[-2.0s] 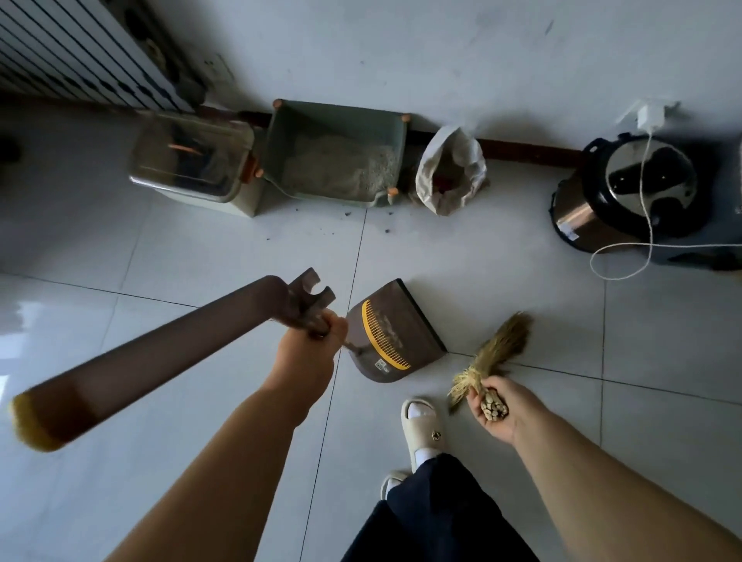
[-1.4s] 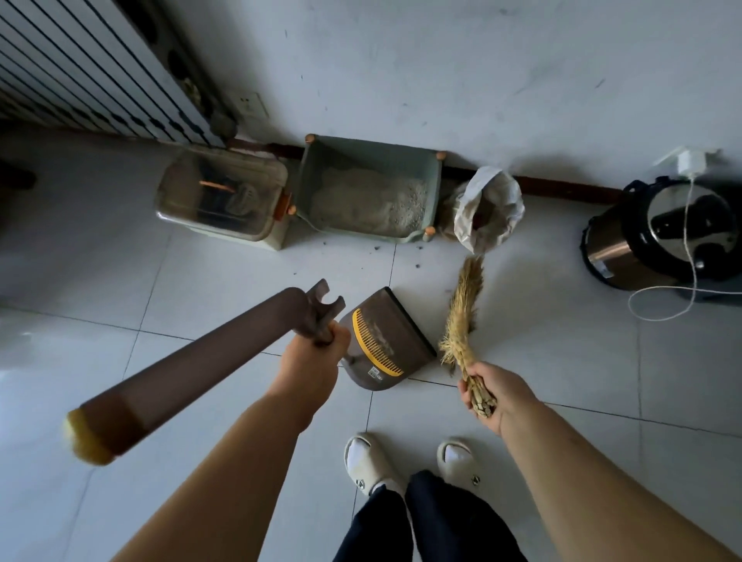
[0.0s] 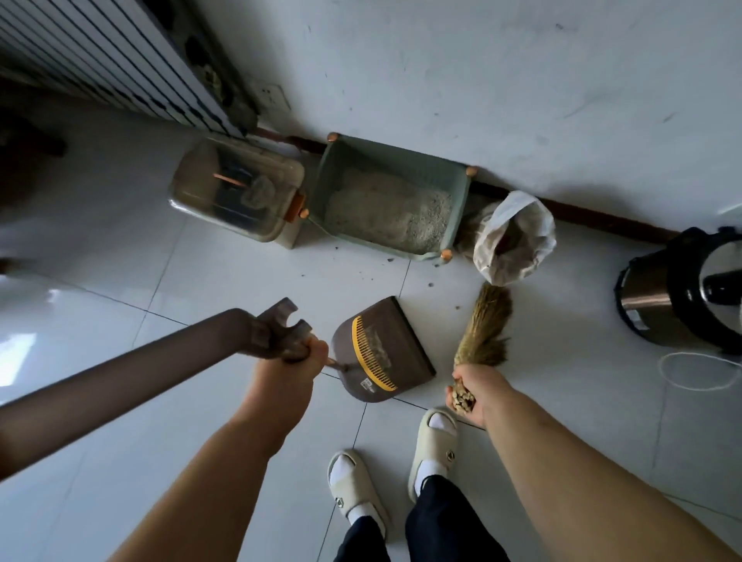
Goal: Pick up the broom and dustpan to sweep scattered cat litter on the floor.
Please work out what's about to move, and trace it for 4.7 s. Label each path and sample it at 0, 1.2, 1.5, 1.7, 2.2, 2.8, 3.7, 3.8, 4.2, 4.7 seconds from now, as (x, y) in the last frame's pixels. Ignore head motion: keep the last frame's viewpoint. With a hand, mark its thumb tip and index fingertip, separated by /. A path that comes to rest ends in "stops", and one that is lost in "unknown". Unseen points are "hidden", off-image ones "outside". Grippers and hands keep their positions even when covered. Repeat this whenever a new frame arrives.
brown long-handled dustpan with yellow comb: (378, 350) (167, 382) (153, 394) (148, 397) (152, 398) (143, 401) (151, 401) (154, 401) (159, 397) (167, 389)
short straw broom: (482, 338) (319, 317) (304, 327) (301, 318) (283, 337) (267, 338) (254, 300) (251, 305) (301, 319) (305, 327)
left hand: (320, 343)/(312, 359) (108, 408)/(102, 423) (100, 422)/(97, 441) (90, 429)/(89, 449) (97, 432)/(101, 448) (98, 421)/(92, 437) (101, 419)/(100, 435) (100, 419)/(101, 434) (112, 416)/(110, 432) (117, 410)/(116, 424)
right hand: (454, 379)/(456, 374) (317, 358)/(312, 357) (314, 374)/(315, 372) (310, 361)/(306, 361) (306, 382)/(308, 384) (304, 377)/(303, 379) (287, 337)/(293, 333) (285, 341)/(282, 344) (328, 364)/(326, 367) (336, 370)/(332, 373)

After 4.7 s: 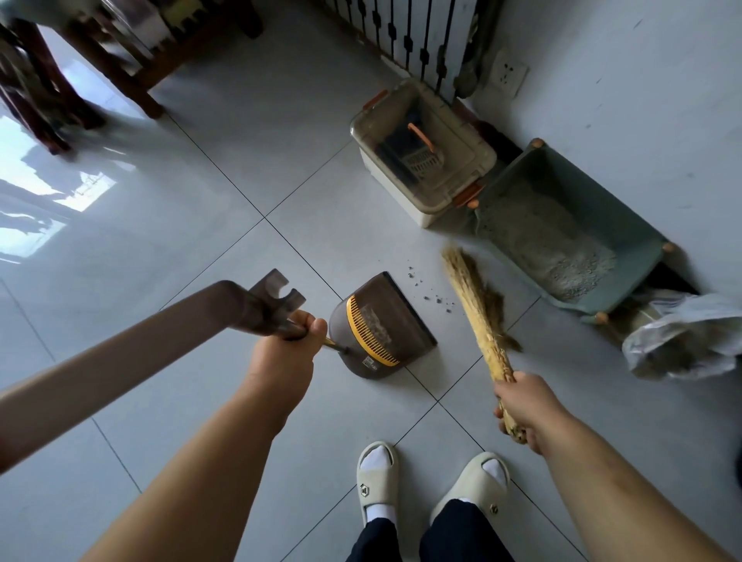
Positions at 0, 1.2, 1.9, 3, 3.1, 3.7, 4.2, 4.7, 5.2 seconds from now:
brown long-handled dustpan with yellow comb: (378, 327) (367, 343) (357, 355) (309, 373) (304, 375) (329, 395) (345, 403) outside hidden
short straw broom: (483, 327) (492, 348) (444, 365) (415, 325) (401, 342) (459, 393) (424, 424) outside outside
left hand: (321, 320)/(321, 335) (308, 339)/(305, 356) (291, 351)/(292, 370) (228, 363)/(226, 377) (231, 362)/(224, 379) (253, 384)/(245, 401) (293, 383)/(285, 399) (524, 505)/(499, 536) unknown
right hand: (504, 388)/(494, 388) (508, 417)/(501, 418) (480, 447)/(478, 442) (432, 389)/(432, 390) (429, 404)/(431, 402) (461, 465)/(457, 462) (482, 522)/(464, 507) outside outside

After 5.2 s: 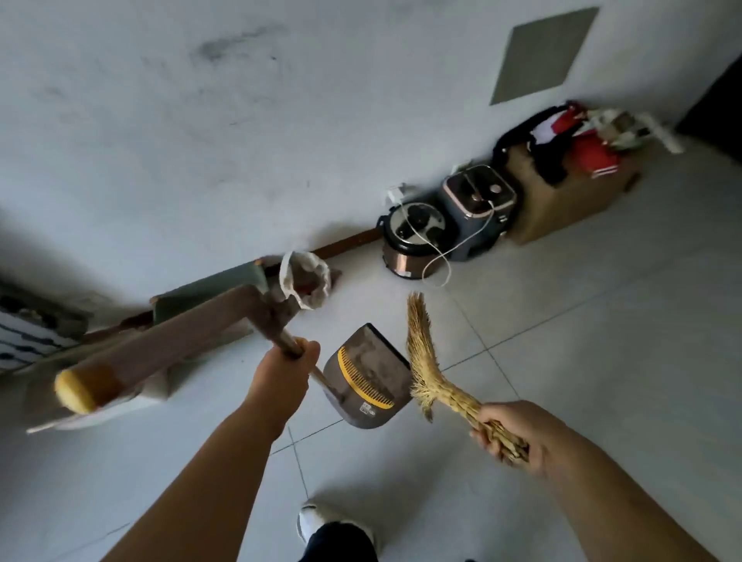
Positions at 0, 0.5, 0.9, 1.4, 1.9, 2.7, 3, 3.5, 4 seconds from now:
brown long-handled dustpan with yellow comb: (366, 377) outside outside outside outside outside outside outside outside
short straw broom: (436, 382) outside outside outside outside outside outside outside outside
left hand: (314, 344)/(309, 363) (688, 339)/(692, 353) outside outside outside outside outside outside outside
right hand: (477, 425)/(469, 432) outside outside outside outside outside outside outside outside

